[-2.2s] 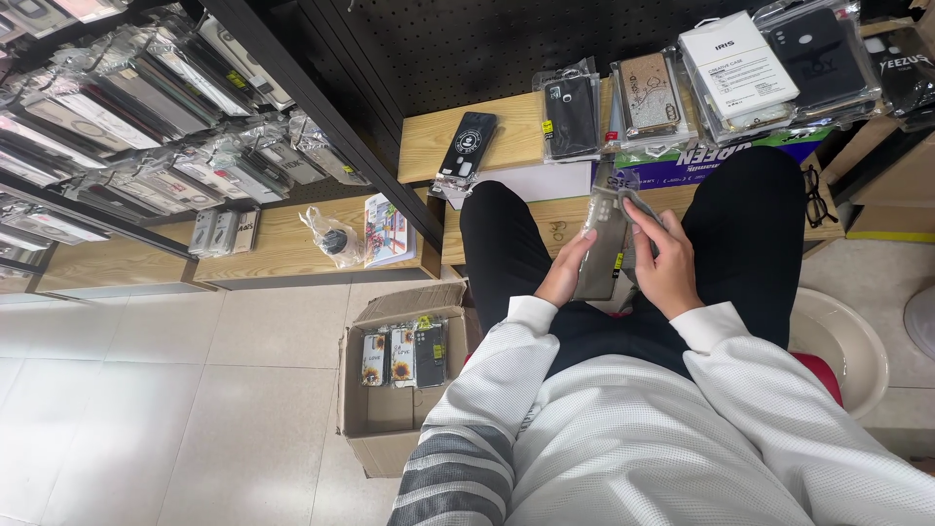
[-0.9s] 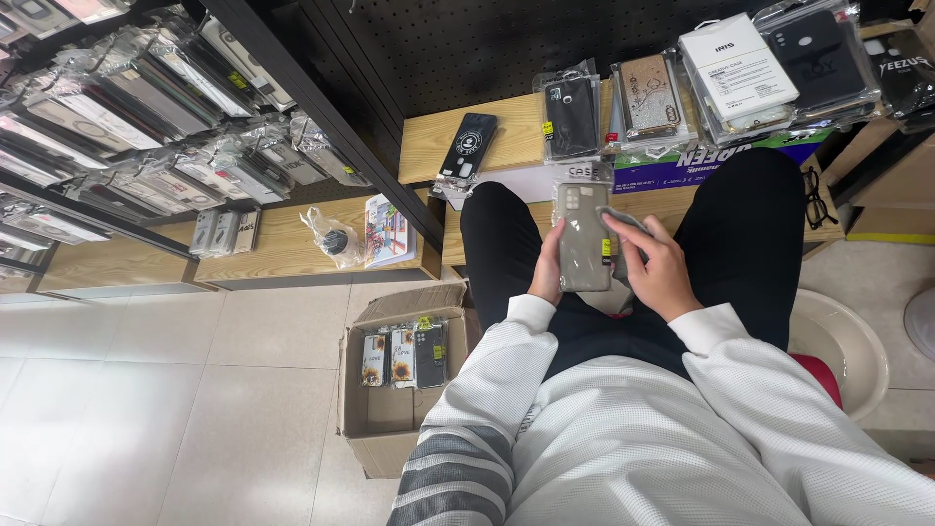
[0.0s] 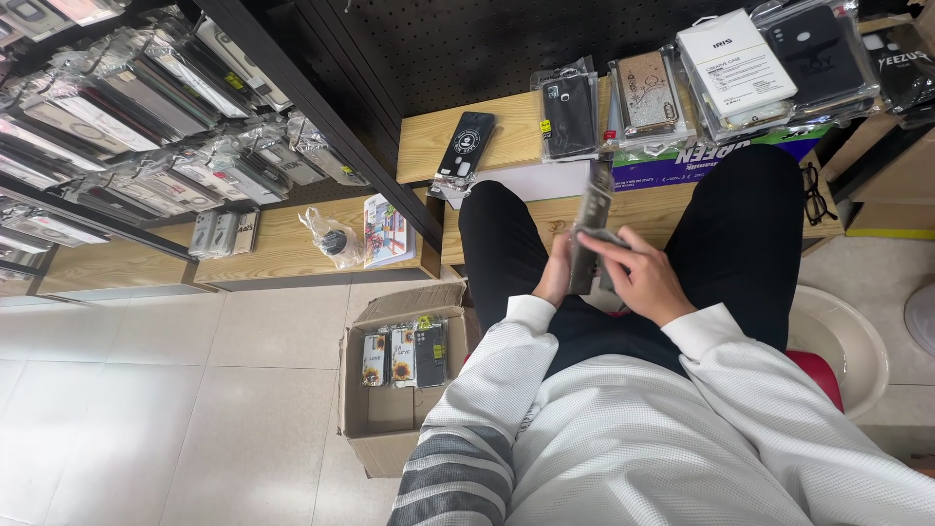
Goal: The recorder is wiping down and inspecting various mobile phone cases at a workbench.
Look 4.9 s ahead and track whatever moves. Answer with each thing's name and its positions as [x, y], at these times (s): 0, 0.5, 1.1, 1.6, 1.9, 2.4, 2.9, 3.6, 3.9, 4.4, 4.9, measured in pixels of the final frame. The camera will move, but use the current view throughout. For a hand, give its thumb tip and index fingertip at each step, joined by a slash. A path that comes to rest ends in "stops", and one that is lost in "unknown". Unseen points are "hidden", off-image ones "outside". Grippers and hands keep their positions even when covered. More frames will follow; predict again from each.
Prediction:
smoky translucent phone case in plastic sleeve: [589, 229] [574, 227] [586, 235] [554, 225] [563, 221] [562, 220] [574, 224] [607, 244] stops
gray cleaning cloth: [603, 266] [599, 270] [607, 273] [603, 267] [615, 256] [608, 265] [613, 265] [639, 245] [630, 257] [624, 263] [619, 273]
left hand: [574, 228]/[591, 223] [560, 220]/[572, 212] [584, 225]/[593, 208] [542, 214]/[534, 208] [545, 214]/[546, 208] [543, 212]/[535, 202] [565, 214]/[553, 200] [611, 243]/[611, 227] [607, 241]/[611, 233] [586, 227]/[621, 233] [580, 222]/[616, 223]
right hand: [610, 252]/[579, 239] [596, 264]/[568, 256] [612, 246]/[587, 228] [608, 254]/[583, 255] [617, 242]/[610, 212] [610, 245]/[596, 236] [612, 243]/[602, 232] [638, 225]/[631, 208] [621, 234]/[612, 213] [624, 235]/[611, 212] [619, 239]/[603, 215]

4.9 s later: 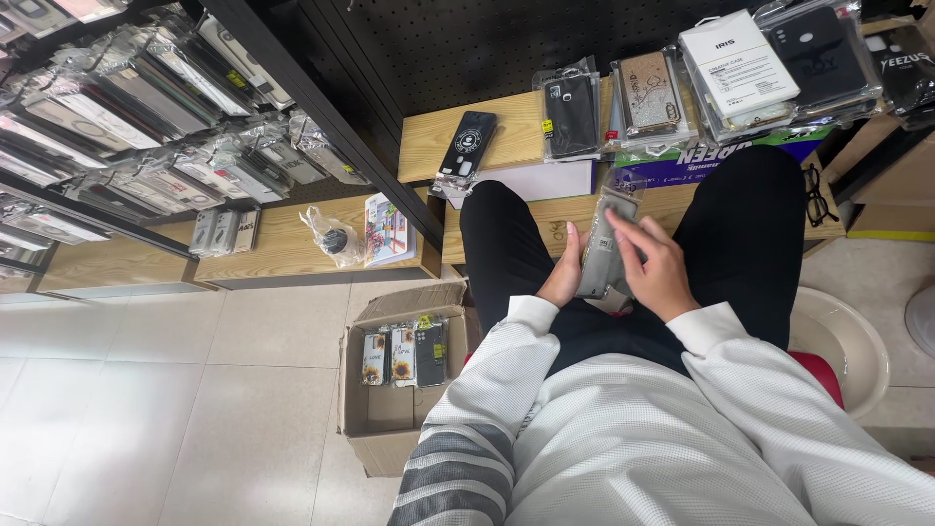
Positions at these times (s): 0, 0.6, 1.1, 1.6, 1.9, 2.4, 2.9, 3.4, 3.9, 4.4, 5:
smoky translucent phone case in plastic sleeve: [603, 244] [595, 236] [578, 227] [562, 223] [599, 237] [575, 224] [571, 224] [579, 227] [602, 239] [605, 246] [605, 247]
gray cleaning cloth: [619, 270] [616, 271] [609, 268] [599, 276] [622, 266] [607, 262] [605, 267] [612, 264] [629, 252] [623, 266] [618, 270]
left hand: [581, 219]/[616, 221] [567, 213]/[599, 209] [556, 202]/[565, 206] [541, 208]/[549, 203] [584, 215]/[589, 212] [571, 213]/[565, 202] [567, 212]/[563, 205] [572, 214]/[568, 209] [601, 228]/[599, 215] [578, 221]/[613, 225] [575, 224]/[613, 229]
right hand: [619, 237]/[603, 213] [617, 241]/[599, 220] [607, 251]/[586, 232] [596, 259]/[573, 245] [626, 234]/[610, 210] [609, 246]/[585, 231] [606, 249]/[583, 234] [614, 244]/[592, 227] [634, 227]/[619, 203] [628, 231]/[611, 206] [627, 232]/[605, 208]

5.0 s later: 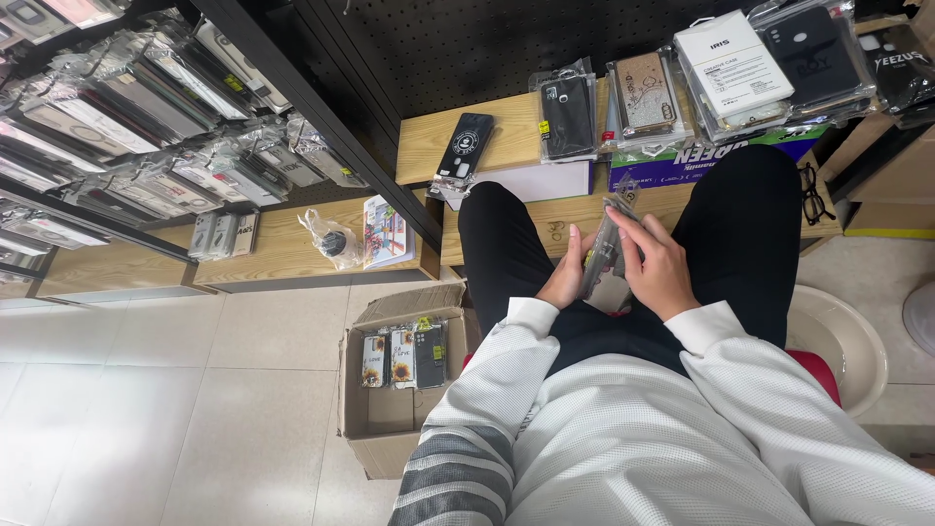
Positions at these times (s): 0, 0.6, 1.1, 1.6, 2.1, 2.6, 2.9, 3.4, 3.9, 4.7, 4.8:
smoky translucent phone case in plastic sleeve: [603, 248] [565, 227] [587, 233] [598, 238] [599, 244] [591, 235] [595, 237] [600, 237] [579, 228] [595, 235] [602, 237]
gray cleaning cloth: [617, 272] [595, 279] [635, 239] [613, 240] [629, 244] [621, 260] [629, 242] [629, 267] [611, 252] [625, 268] [630, 272]
left hand: [574, 226]/[611, 230] [523, 216]/[557, 204] [576, 222]/[578, 215] [584, 223]/[582, 226] [587, 224]/[589, 224] [577, 220]/[575, 221] [582, 220]/[580, 214] [592, 222]/[588, 213] [566, 223]/[567, 213] [587, 221]/[585, 215] [589, 231]/[588, 221]
right hand: [625, 234]/[603, 210] [595, 263]/[565, 251] [634, 225]/[636, 196] [603, 244]/[600, 225] [620, 231]/[613, 212] [612, 240]/[599, 226] [616, 231]/[610, 211] [625, 232]/[612, 207] [611, 243]/[597, 226] [625, 230]/[611, 206] [637, 220]/[623, 197]

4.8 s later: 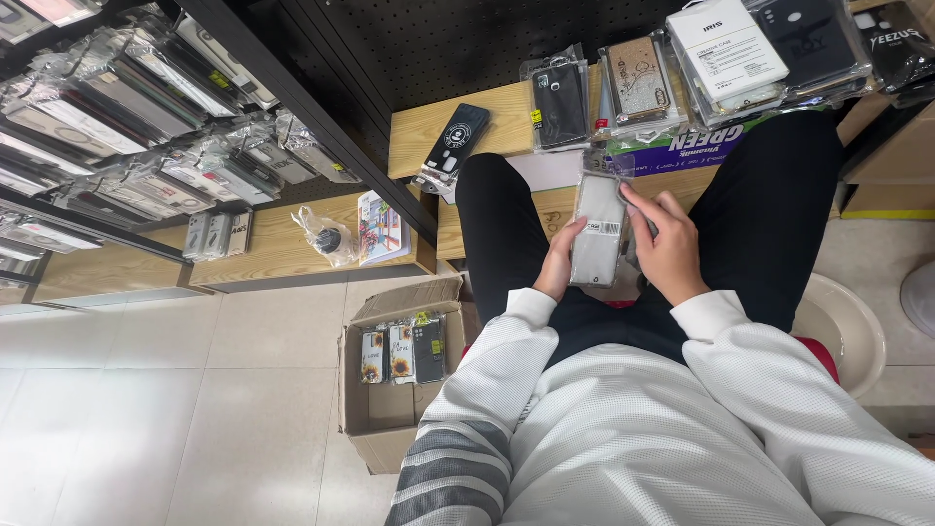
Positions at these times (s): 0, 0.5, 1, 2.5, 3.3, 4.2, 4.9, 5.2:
smoky translucent phone case in plastic sleeve: [598, 228] [557, 215] [557, 215] [600, 234] [605, 240] [579, 221] [567, 217] [583, 219]
gray cleaning cloth: [627, 263] [603, 261] [592, 263] [618, 270] [626, 243] [594, 271] [594, 271] [613, 256]
left hand: [585, 223]/[584, 213] [539, 206]/[538, 205] [540, 207]/[542, 203] [567, 209]/[603, 216] [573, 213]/[616, 215] [531, 210]/[567, 204] [532, 202]/[557, 199] [567, 212]/[566, 204]
right hand: [633, 210]/[618, 187] [599, 239]/[580, 226] [587, 252]/[569, 242] [603, 233]/[583, 211] [614, 221]/[597, 199] [579, 258]/[560, 246] [583, 251]/[564, 242] [609, 228]/[591, 209]

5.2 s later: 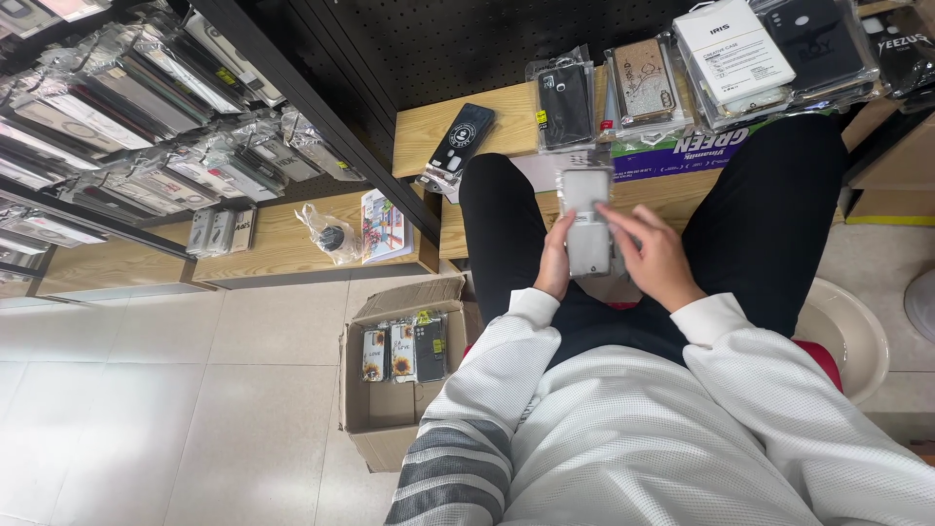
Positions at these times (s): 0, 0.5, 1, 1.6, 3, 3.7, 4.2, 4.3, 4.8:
smoky translucent phone case in plastic sleeve: [587, 221] [564, 215] [588, 222] [589, 223] [542, 211] [560, 214] [568, 214] [570, 213] [593, 219]
gray cleaning cloth: [618, 257] [605, 260] [622, 251] [611, 274] [596, 268] [603, 263] [612, 249] [611, 260] [619, 265]
left hand: [572, 213]/[571, 205] [552, 198]/[551, 197] [565, 207]/[569, 211] [563, 216]/[583, 213] [513, 206]/[550, 194] [524, 206]/[565, 196] [564, 207]/[564, 207] [563, 203]/[564, 201] [594, 218]/[594, 208]
right hand: [614, 230]/[596, 210] [600, 241]/[583, 227] [621, 221]/[607, 199] [593, 245]/[574, 234] [590, 252]/[572, 241] [598, 241]/[579, 225] [616, 224]/[598, 205] [610, 229]/[593, 213] [619, 225]/[602, 202]

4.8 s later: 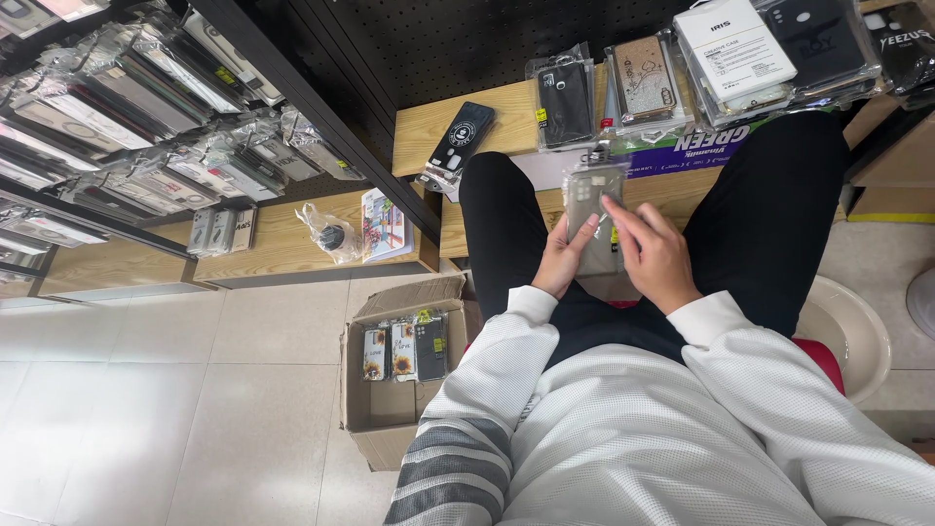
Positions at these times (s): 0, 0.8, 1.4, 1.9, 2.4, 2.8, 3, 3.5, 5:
smoky translucent phone case in plastic sleeve: [593, 218] [592, 218] [571, 214] [619, 171] [563, 97] stops
gray cleaning cloth: [619, 263] [623, 263] [634, 255] [638, 259] [633, 263] stops
black phone case with white round emblem: [462, 137] [462, 137] [462, 137] [462, 137] [462, 137] [462, 137] [462, 137] [462, 138] [453, 109]
left hand: [594, 216]/[594, 206] [594, 217]/[594, 208] [565, 205]/[568, 203] [597, 216]/[598, 213] [557, 130]/[553, 136] [563, 119]/[520, 101] [564, 114]/[508, 101] [445, 155]/[406, 159] [442, 83]/[422, 78]
right hand: [619, 224]/[602, 201] [619, 223]/[604, 198] [628, 212]/[615, 206] [622, 210]/[625, 208] [616, 222]/[612, 216] [615, 223]/[610, 218] [612, 223]/[608, 217] [615, 228]/[612, 222] [618, 232]/[614, 225]

